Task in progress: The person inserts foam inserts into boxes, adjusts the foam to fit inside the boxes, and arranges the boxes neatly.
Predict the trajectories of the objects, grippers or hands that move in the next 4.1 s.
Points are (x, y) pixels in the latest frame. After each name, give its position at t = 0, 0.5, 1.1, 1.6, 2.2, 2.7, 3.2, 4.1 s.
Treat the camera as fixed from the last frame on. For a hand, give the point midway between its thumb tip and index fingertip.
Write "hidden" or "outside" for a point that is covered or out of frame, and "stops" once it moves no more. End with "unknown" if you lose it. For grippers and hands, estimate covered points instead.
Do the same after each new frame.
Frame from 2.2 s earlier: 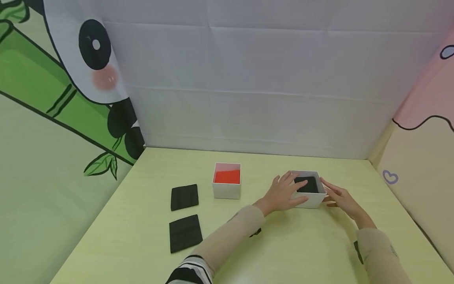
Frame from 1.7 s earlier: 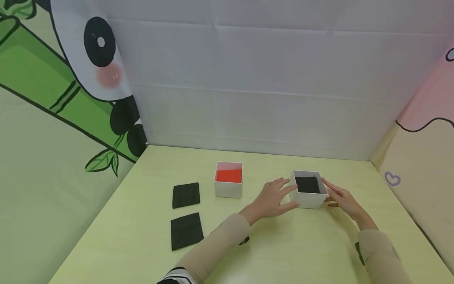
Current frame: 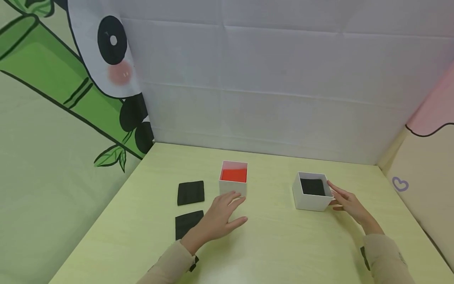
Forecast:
black square foam insert: (189, 225) (189, 225) (189, 225) (187, 232) (190, 231) (192, 230) (195, 232) (222, 227)
left hand: (239, 208) (214, 212) (190, 222) (190, 230) (191, 230) (189, 228) (192, 224) (215, 211)

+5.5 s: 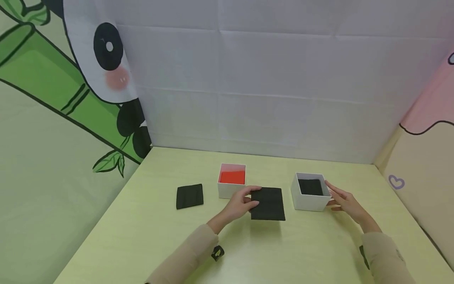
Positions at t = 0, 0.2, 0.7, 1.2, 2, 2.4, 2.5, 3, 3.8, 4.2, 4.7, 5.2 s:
black square foam insert: (267, 204) (275, 203) (290, 193) (301, 187) (312, 185) (312, 186) stops
left hand: (254, 195) (261, 194) (276, 185) (287, 179) (296, 178) (297, 179) (297, 180) (299, 182) (306, 197) (312, 197) (314, 198) (315, 191)

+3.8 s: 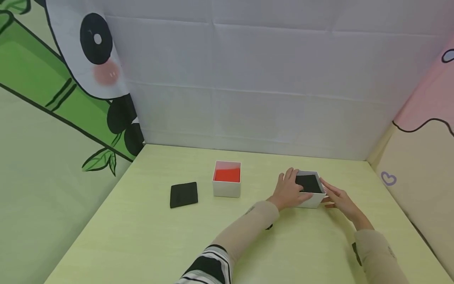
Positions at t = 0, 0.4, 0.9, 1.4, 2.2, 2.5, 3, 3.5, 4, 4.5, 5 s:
left hand: (302, 193) (308, 192) (309, 193) (311, 186) (309, 184) (310, 182) (311, 189) (301, 192) (291, 198) (272, 203) (254, 200)

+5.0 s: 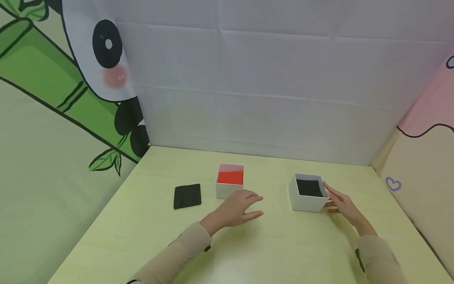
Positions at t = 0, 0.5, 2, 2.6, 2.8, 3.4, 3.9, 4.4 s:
black square foam insert: (187, 196) (187, 196) (191, 193) (190, 194) (190, 194) (187, 200) (194, 202) (205, 208)
left hand: (255, 206) (233, 205) (192, 190) (192, 191) (191, 192) (181, 188) (187, 191) (197, 197)

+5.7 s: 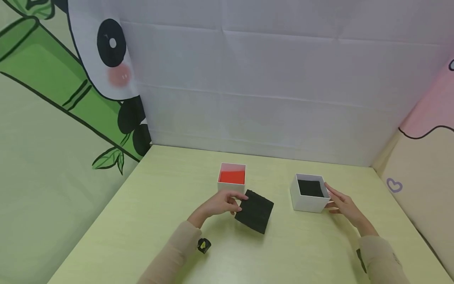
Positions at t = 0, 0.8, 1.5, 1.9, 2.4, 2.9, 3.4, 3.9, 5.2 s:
black square foam insert: (254, 211) (279, 207) (304, 195) (308, 187) (310, 190) (310, 190) (311, 193) (310, 193) hidden
left hand: (239, 203) (262, 200) (285, 190) (291, 183) (295, 184) (294, 186) (298, 190) (301, 201) unknown

